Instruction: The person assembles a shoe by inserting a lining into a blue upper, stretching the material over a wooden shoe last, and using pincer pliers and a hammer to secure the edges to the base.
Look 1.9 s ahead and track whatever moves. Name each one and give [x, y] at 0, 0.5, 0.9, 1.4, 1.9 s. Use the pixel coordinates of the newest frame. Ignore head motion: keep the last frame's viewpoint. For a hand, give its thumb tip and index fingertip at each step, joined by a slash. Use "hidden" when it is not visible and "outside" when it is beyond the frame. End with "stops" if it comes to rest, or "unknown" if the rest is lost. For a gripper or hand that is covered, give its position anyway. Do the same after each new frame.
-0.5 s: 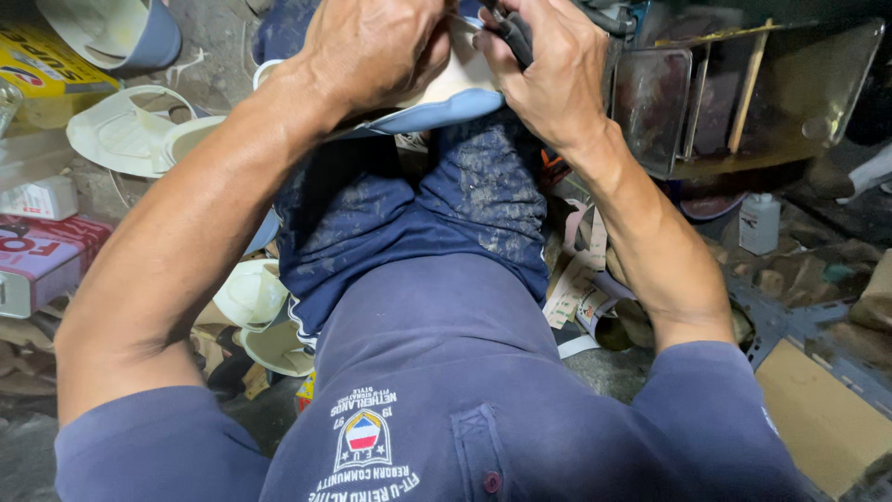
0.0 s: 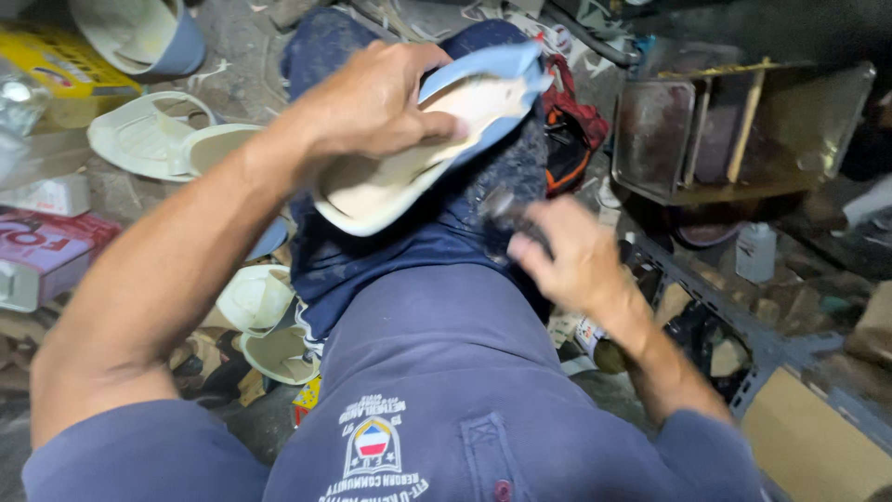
shoe last with light blue upper: [425, 139] [439, 162] [439, 151] stops
left hand: [461, 131]/[451, 86] [412, 153]/[404, 119] [407, 122]/[411, 116] [410, 100]/[402, 118] [416, 118]/[414, 113]
right hand: [525, 231]/[534, 197] [433, 171]/[473, 102] [439, 169]/[473, 105] stops

